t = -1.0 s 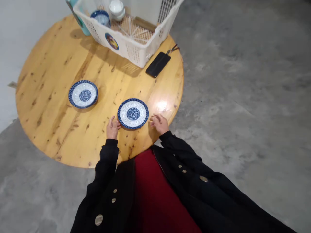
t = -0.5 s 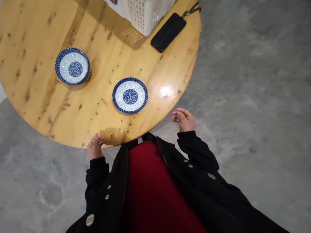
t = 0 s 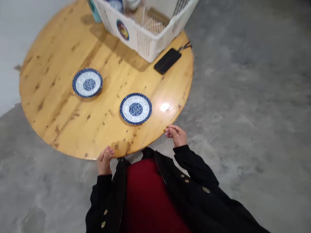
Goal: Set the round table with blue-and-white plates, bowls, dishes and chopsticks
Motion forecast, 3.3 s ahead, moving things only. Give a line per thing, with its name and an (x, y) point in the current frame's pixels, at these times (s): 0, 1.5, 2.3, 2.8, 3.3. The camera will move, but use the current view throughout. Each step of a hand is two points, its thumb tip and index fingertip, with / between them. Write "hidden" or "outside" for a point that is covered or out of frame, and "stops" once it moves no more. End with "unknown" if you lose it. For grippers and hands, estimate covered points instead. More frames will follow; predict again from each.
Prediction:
left hand: (109, 148)/(109, 147) (50, 122)/(58, 120) unknown
right hand: (170, 128)/(168, 127) (89, 130)/(93, 128) (94, 96)/(101, 94) (93, 93)/(98, 91) (88, 95)/(93, 93)

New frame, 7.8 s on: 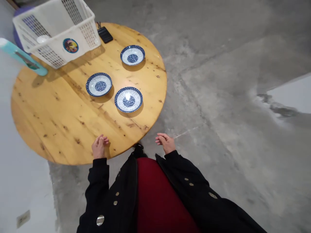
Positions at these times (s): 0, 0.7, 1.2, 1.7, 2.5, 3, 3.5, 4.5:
blue-and-white plate: (99, 85) (99, 85) (99, 85) (99, 85) hidden hidden (99, 91) (76, 127)
left hand: (103, 137)/(103, 136) (99, 179)/(101, 175) (54, 194)/(59, 188) (43, 173)/(51, 167) (33, 140)/(44, 139) (35, 133)/(47, 133) (42, 120)/(53, 120) (66, 121)/(61, 122)
right hand: (158, 136)/(157, 135) (141, 162)/(140, 158) (101, 173)/(103, 170) (89, 148)/(92, 148) unknown

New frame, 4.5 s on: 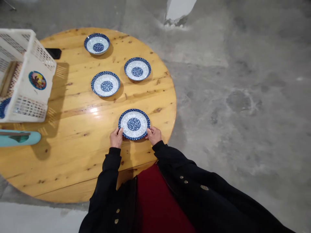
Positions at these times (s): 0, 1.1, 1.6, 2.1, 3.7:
left hand: (123, 129)/(119, 135) (122, 129)/(120, 134) (122, 128)/(120, 134) (120, 133)/(122, 133) (116, 149)/(118, 146)
right hand: (147, 129)/(148, 132) (145, 129)/(147, 132) (146, 129)/(148, 132) (148, 130)/(147, 134) (154, 132)/(153, 134)

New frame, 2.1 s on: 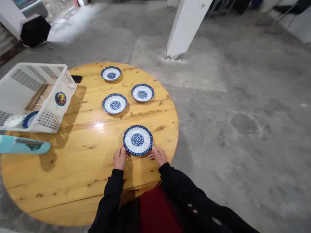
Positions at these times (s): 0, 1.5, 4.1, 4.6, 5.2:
blue-and-white plate: (115, 104) (115, 104) (99, 178) (84, 178) (85, 175)
left hand: (125, 148)/(127, 149) (120, 164)/(122, 162) (78, 190)/(77, 197) (64, 193)/(63, 200) (66, 186)/(63, 193)
right hand: (152, 148)/(151, 151) (158, 150)/(158, 152) (104, 190)/(105, 192) (93, 186)/(93, 188) (92, 184)/(93, 184)

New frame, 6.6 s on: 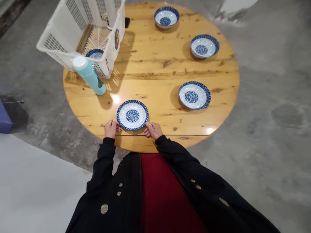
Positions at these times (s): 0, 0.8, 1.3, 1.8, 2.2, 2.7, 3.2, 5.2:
left hand: (117, 119)/(118, 122) (112, 126)/(114, 128) (123, 122)/(123, 123) (123, 121)/(122, 121) (121, 120)/(121, 120) (121, 120)/(121, 121) (139, 128)/(135, 126) (300, 33)/(295, 37)
right hand: (145, 123)/(146, 128) (153, 133)/(155, 135) (154, 128)/(155, 130) (155, 129)/(155, 130) (155, 129)/(155, 130) (158, 132)/(158, 134) (214, 146)/(207, 145) outside/(307, 38)

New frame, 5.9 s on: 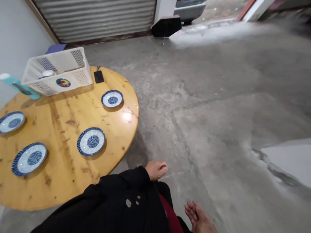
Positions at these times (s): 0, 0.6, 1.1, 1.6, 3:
left hand: (165, 168)/(168, 171) (176, 112)/(177, 115) (176, 96)/(177, 98) (162, 74)/(163, 75) (82, 33)/(72, 40)

